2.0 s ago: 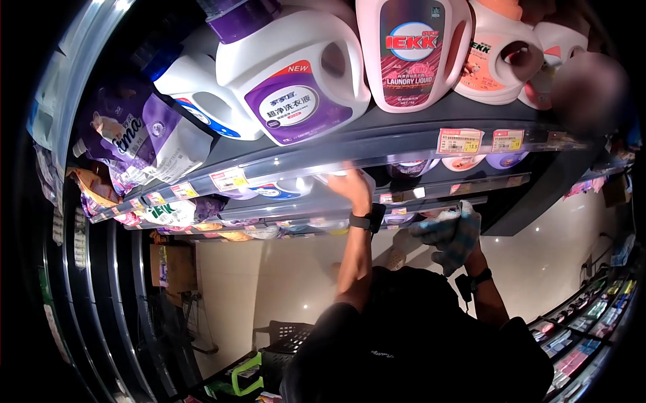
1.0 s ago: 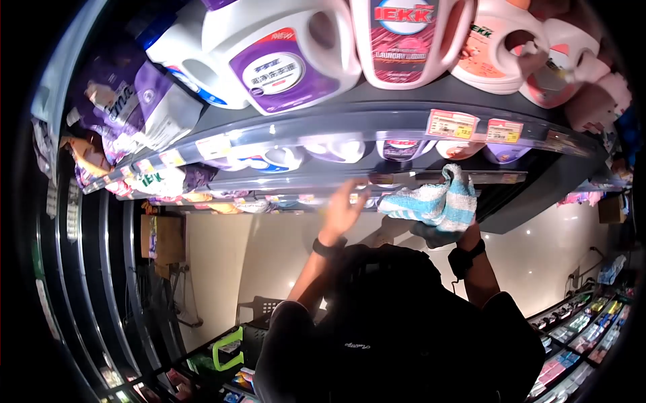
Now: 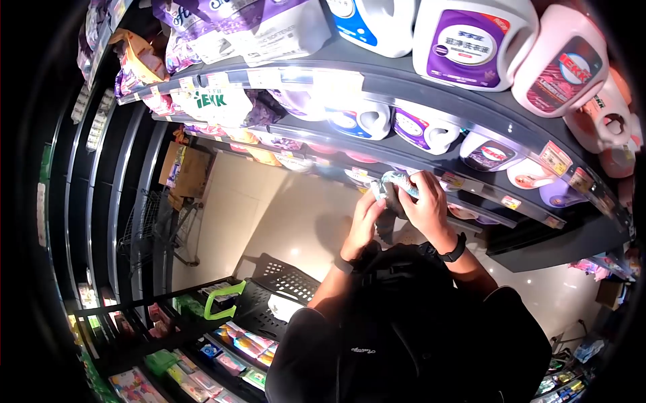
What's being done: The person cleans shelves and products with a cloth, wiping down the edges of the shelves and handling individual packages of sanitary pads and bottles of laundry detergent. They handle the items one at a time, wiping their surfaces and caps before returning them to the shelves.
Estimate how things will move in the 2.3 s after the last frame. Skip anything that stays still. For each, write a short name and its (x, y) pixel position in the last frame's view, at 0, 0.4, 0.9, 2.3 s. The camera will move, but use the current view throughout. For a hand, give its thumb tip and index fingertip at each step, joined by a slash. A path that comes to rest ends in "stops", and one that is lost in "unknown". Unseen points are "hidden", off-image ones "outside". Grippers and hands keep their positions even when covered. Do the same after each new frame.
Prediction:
blue and white striped cloth: (395, 187) (333, 172) (300, 156) (352, 149)
left hand: (386, 201)/(391, 193) (323, 176)/(325, 175) (298, 199)/(306, 192) (375, 198)/(383, 183)
right hand: (402, 186)/(413, 185) (360, 177)/(369, 172) (313, 182)/(309, 173) (348, 168)/(357, 152)

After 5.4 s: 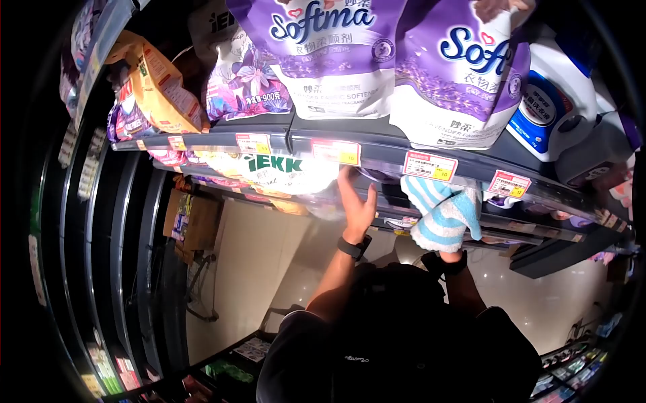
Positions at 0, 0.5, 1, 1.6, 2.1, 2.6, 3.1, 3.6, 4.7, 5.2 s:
blue and white striped cloth: hidden hidden (400, 193) (403, 198) (395, 205) (395, 209) (358, 202) (374, 204) (446, 250) (474, 308)
left hand: (373, 186)/(356, 167) (364, 188)/(361, 160) (366, 195)/(362, 164) (370, 208)/(360, 173) (333, 232)/(335, 222) (340, 229)/(343, 220) (332, 228)/(335, 218) (326, 235)/(328, 228) (409, 264)/(418, 252) (436, 274)/(447, 267)

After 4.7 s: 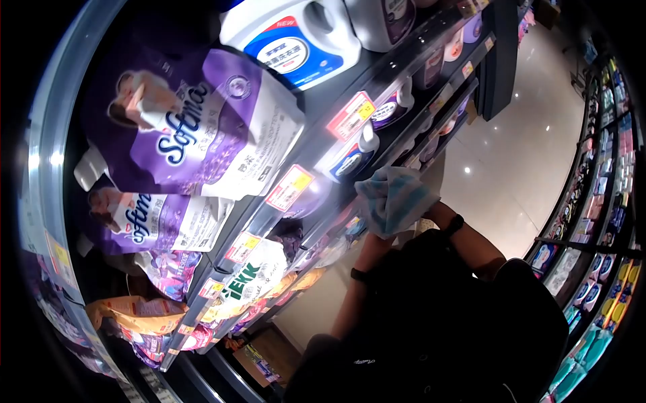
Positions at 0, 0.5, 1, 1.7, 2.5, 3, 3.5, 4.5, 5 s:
blue and white striped cloth: (394, 199) (468, 203) (500, 282) (539, 326) (589, 302) (604, 279) (606, 288) (604, 304) (608, 276)
left hand: (397, 230)/(393, 215) (423, 212)/(426, 197) (484, 255)/(487, 251) (549, 310)/(552, 306) (594, 305)/(589, 309) (601, 279)/(601, 283) (606, 280)/(607, 287) (616, 299)/(619, 299) (624, 251)/(623, 253)
right hand: (383, 199)/(377, 180) (473, 205)/(480, 182) (506, 283)/(518, 273) (542, 324)/(546, 323) (582, 307)/(584, 308) (593, 289)/(594, 284) (596, 294)/(600, 288) (589, 319)/(591, 311) (597, 295)/(598, 287)

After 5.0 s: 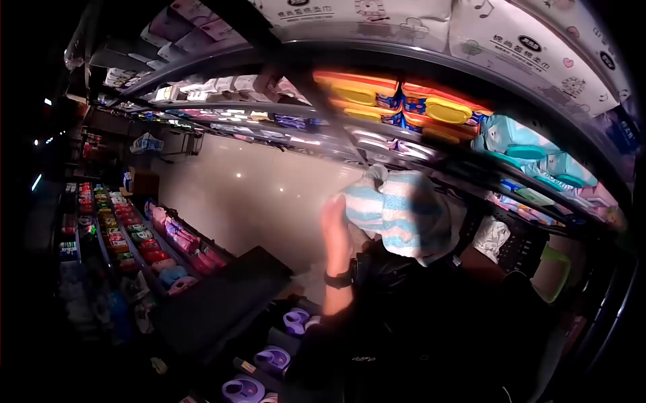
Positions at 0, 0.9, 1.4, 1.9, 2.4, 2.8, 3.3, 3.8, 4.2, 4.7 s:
blue and white striped cloth: (399, 213) (277, 202) (262, 179) (284, 138) (257, 134) (274, 141) (273, 138) (233, 133) (203, 141) (225, 130)
white and gold sanitary pad pack: hidden (251, 87) (251, 87) (251, 87) (251, 87) (256, 85) (255, 97) (241, 138) (228, 135) (217, 130)
left hand: (341, 198)/(345, 193) (261, 198)/(263, 193) (281, 204)/(282, 189) (269, 180)/(275, 172) (223, 111)/(214, 101) (255, 94)/(240, 70) (240, 114)/(236, 88) (229, 150)/(223, 134) (220, 149)/(204, 132) (202, 145)/(199, 129)
right hand: (429, 194)/(418, 201) (294, 186)/(288, 181) (275, 169)/(269, 164) (279, 132)/(278, 124) (252, 132)/(255, 117) (281, 138)/(285, 122) (275, 127)/(279, 113) (244, 123)/(227, 123) (210, 128)/(196, 133) (213, 130)/(221, 118)

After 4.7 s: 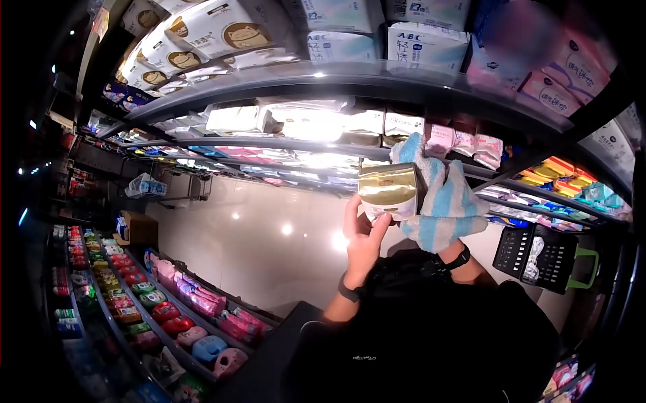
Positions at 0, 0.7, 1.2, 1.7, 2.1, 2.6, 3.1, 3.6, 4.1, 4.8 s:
blue and white striped cloth: (442, 199) (435, 227) (486, 220) (493, 211) (495, 211) (486, 208) (431, 212) (377, 217) (306, 235) (294, 209)
white and gold sanitary pad pack: (389, 191) (410, 213) (466, 145) (463, 137) (442, 135) stops
left hand: (391, 218)/(364, 190) (410, 246)/(391, 188) (474, 156)/(456, 122) (477, 136)/(454, 115) (463, 140)/(450, 114) (464, 210)/(462, 188) (383, 198)/(380, 192) (329, 206)/(321, 205) (249, 218)/(239, 213) (251, 219)/(242, 219)
right hand: (410, 196)/(421, 179) (400, 218)/(417, 189) (484, 210)/(488, 189) (494, 207)/(495, 186) (492, 202)/(494, 180) (469, 211)/(486, 174) (452, 197)/(434, 194) (421, 200)/(397, 208) (369, 271)/(364, 267) (346, 256)/(339, 238)

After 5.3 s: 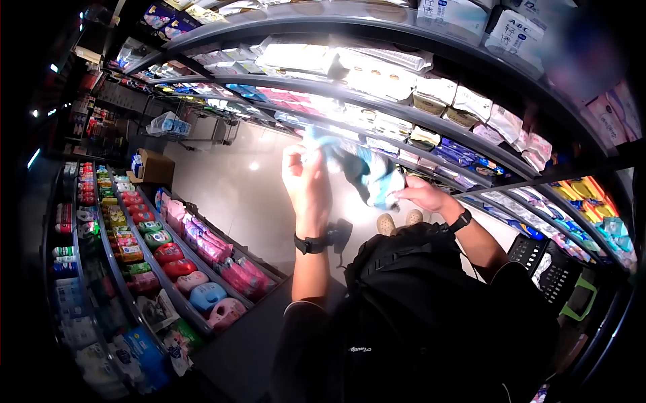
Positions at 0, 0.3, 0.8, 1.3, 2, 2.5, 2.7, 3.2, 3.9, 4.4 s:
blue and white striped cloth: (358, 169) (401, 179) (413, 173) (377, 186) (371, 199) (380, 179) (373, 165) (313, 157) (253, 147) (255, 130)
left hand: (314, 154)/(304, 151) (349, 174)/(342, 162) (384, 197)/(396, 196) (345, 175)/(356, 168) (341, 186)/(350, 176) (337, 182)/(341, 179) (322, 174)/(326, 174) (271, 147)/(282, 142) (213, 134)/(219, 134) (219, 120)/(222, 122)
right hand: (395, 196)/(384, 191) (434, 140)/(413, 140) (459, 131)/(433, 104) (409, 175)/(398, 171) (398, 182)/(387, 186) (415, 160)/(416, 142) (415, 160)/(418, 144) (359, 137)/(358, 116) (295, 147)/(297, 149) (301, 124)/(308, 108)

